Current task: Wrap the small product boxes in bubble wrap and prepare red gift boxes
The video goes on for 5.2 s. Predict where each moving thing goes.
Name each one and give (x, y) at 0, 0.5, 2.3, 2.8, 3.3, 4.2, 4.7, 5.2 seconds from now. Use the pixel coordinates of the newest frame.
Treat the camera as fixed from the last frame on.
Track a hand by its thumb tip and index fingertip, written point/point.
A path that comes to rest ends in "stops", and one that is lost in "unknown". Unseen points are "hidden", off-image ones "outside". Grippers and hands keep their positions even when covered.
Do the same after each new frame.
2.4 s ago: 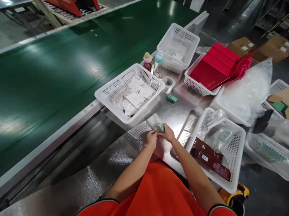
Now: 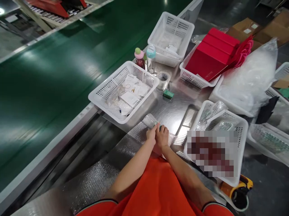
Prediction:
small green product box: (158, 126) (155, 129) (156, 132) (163, 127) (163, 127) (165, 132) stops
long bubble wrap sheet: (133, 144) (131, 148) (132, 146) (136, 140) (144, 138) (153, 144) (150, 142) (146, 142)
left hand: (158, 125)/(157, 129) (155, 126)/(152, 131) (152, 131)/(150, 135) unknown
right hand: (159, 132)/(157, 123) (157, 133)/(159, 127) (152, 141)/(151, 133) (162, 136)/(163, 125) (163, 136)/(162, 125) (169, 154)/(167, 144) (199, 170)/(201, 173) unknown

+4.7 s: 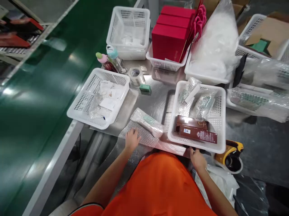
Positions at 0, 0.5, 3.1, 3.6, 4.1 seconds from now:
small green product box: (148, 121) (148, 121) (142, 121) (143, 122) (144, 122)
left hand: (139, 136)/(137, 129) (140, 136)/(136, 125) (132, 131)/(133, 131) unknown

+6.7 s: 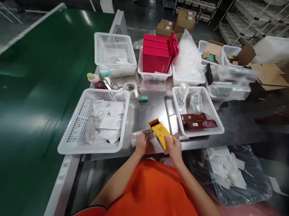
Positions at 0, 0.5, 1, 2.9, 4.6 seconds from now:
small green product box: (145, 134) (149, 132) (152, 130) (180, 126) (197, 98)
yellow tape dispenser: (161, 134) (154, 136) (161, 160) (224, 137) (223, 137)
white paper slip: hidden hidden hidden (197, 97) (192, 94)
left hand: (148, 137)/(150, 136) (144, 135)/(146, 130) (150, 136)/(148, 124) (178, 123)/(174, 123) (188, 103)/(185, 100)
right hand: (166, 135)/(166, 142) (158, 139)/(158, 146) (164, 162)/(165, 171) (229, 131)/(229, 130) (193, 101)/(195, 99)

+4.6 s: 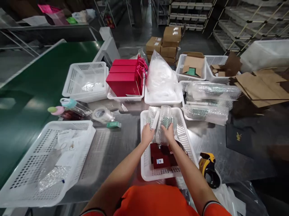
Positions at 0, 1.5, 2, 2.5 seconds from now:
white paper slip: (154, 120) (97, 169) (17, 170) (44, 160)
left hand: (154, 129)/(152, 125) (94, 172)/(93, 174) (16, 178)/(17, 173) (96, 157)/(96, 152)
right hand: (161, 125)/(168, 121) (196, 140)/(192, 136) unknown

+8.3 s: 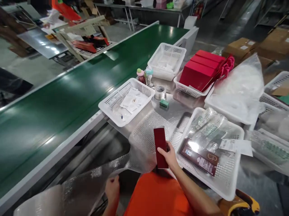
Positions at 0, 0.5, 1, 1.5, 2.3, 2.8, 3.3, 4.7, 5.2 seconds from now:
long bubble wrap sheet: (147, 138) (146, 134) (145, 137) (144, 137) (146, 136) (144, 135) (138, 136) (140, 135) (137, 137)
dark red product box: (161, 148) (164, 134) (156, 125) (154, 126) (153, 127) (156, 129) (155, 128) (160, 121) (158, 124)
left hand: (120, 166)/(119, 172) (154, 147)/(153, 133) (153, 144)/(151, 133) (152, 147)/(150, 135) (152, 147)/(150, 135) (154, 129)/(153, 133) (155, 129)/(152, 132) (161, 123)/(161, 125) (157, 122)/(157, 125)
right hand: (158, 145)/(162, 141) (160, 133)/(166, 134) (157, 131)/(161, 126) (155, 131)/(159, 127) (153, 132)/(159, 127) (171, 119)/(172, 119) (156, 136)/(154, 136) (162, 128)/(164, 119) (159, 129)/(157, 124)

